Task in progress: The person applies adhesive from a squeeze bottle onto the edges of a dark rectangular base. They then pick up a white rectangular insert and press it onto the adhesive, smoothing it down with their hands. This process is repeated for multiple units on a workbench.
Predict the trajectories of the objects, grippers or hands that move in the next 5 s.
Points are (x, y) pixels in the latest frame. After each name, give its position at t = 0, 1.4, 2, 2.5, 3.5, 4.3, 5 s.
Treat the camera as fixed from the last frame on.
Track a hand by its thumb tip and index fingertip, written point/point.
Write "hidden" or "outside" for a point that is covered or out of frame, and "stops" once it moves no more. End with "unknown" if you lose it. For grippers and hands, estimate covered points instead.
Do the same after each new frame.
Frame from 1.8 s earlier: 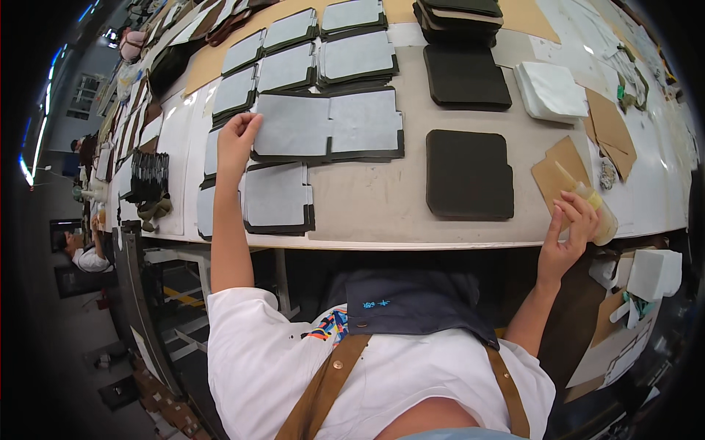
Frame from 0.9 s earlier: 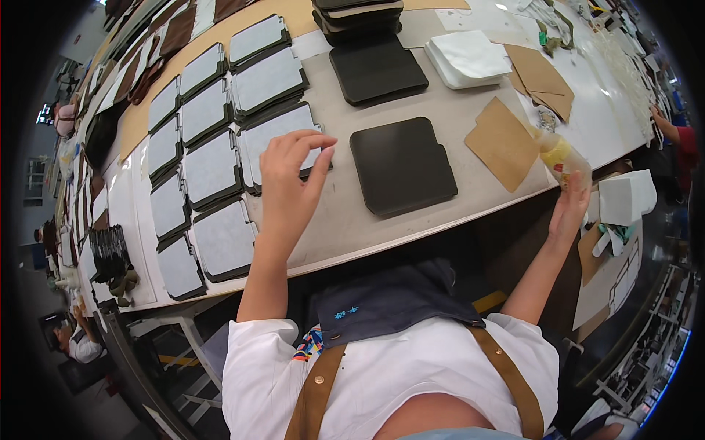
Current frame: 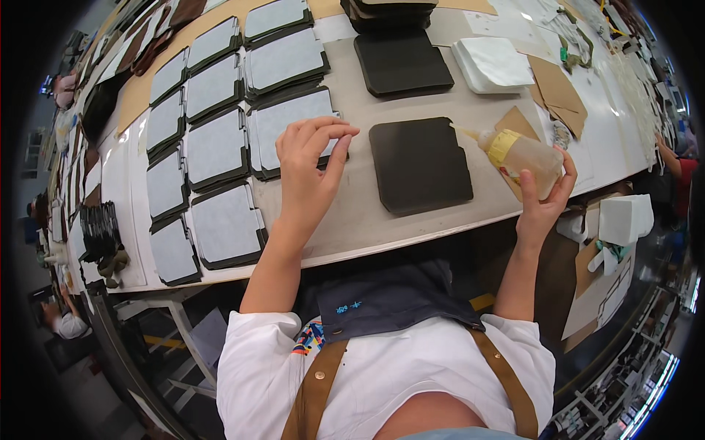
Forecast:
glue squeeze bottle: (522, 157) (436, 126) (428, 124) (455, 154) (526, 110) (536, 133) (544, 164)
left hand: (346, 141)/(352, 134) (339, 135)/(345, 129) (338, 134)/(344, 128) (335, 133)/(343, 126) (334, 134)/(337, 128) stops
right hand: (520, 168)/(557, 148) (470, 141)/(496, 77) (470, 135)/(474, 69) (510, 161)/(490, 97) (540, 110)/(546, 83) (553, 141)/(555, 97) unknown

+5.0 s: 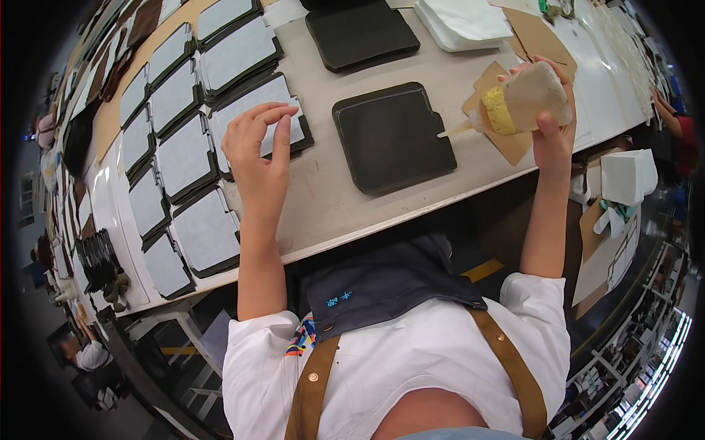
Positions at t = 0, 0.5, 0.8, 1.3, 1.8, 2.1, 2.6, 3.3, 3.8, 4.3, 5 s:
glue squeeze bottle: (532, 123) (540, 148) (531, 209) (499, 221) (442, 233) (562, 142) (551, 130) stops
white rectangular insert: (466, 18) (466, 18) (466, 18) (466, 18) (466, 18) (466, 18) (466, 18) (468, 16) (559, 6) (405, 147) (409, 139)

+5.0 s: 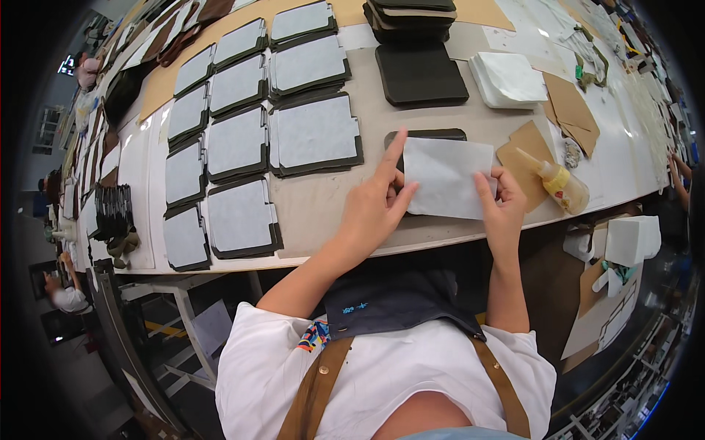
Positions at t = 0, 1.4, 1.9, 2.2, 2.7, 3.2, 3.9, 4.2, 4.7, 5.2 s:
white rectangular insert: (446, 177) (428, 170) stops
left hand: (414, 188)/(405, 139) (402, 186)/(399, 164) (401, 189)/(397, 167) (401, 181)/(401, 150) (397, 192)/(395, 155) (395, 248)/(405, 188) (407, 227)/(416, 187) (404, 231)/(424, 206) (379, 212)/(390, 202) (374, 205)/(383, 196)
right hand: (478, 175)/(479, 176) (464, 165)/(464, 152) (463, 165)/(464, 152) (464, 165)/(462, 146) (471, 164)/(479, 136) (432, 245)/(451, 182) (468, 209)/(481, 175) (456, 217)/(460, 205) (444, 212)/(449, 212) (453, 216)/(453, 217)

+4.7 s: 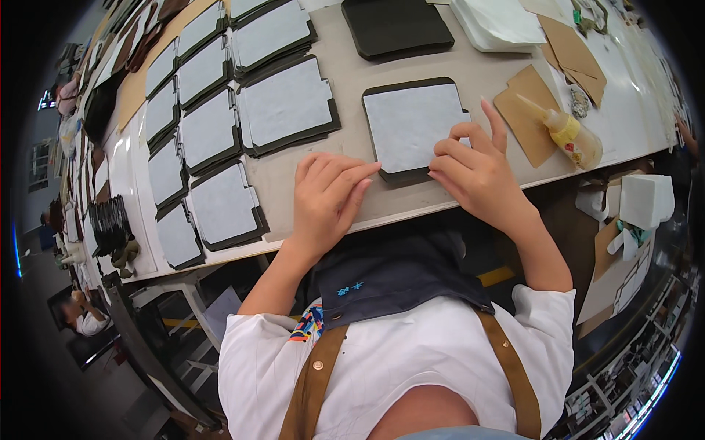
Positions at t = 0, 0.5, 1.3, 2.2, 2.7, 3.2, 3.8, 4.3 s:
glue squeeze bottle: (573, 139) (573, 139) (573, 139) (573, 139) (576, 139) (595, 141) (577, 131) (629, 169)
dark rectangular base: (415, 126) (415, 126) (415, 126) (213, 133) (206, 133) stops
white rectangular insert: (415, 126) (415, 126) (415, 126) (212, 131) (203, 131) stops
brown cardboard piece: (528, 113) (528, 113) (528, 113) (528, 113) (528, 113) (548, 111) (504, 124) (513, 119)
left hand: (365, 179)/(374, 167) (358, 172)/(366, 161) (388, 192)/(390, 175) (191, 135)/(195, 135) (200, 132)/(188, 121) (375, 117)/(381, 104) (417, 153)/(423, 129) (497, 188)/(495, 138)
right hand: (439, 172)/(444, 172) (449, 176)/(449, 178) (442, 177)/(443, 177) (494, 151)/(498, 141) (590, 153)/(600, 145) (617, 162)/(612, 146) (598, 147)/(608, 133) (644, 187)/(645, 181)

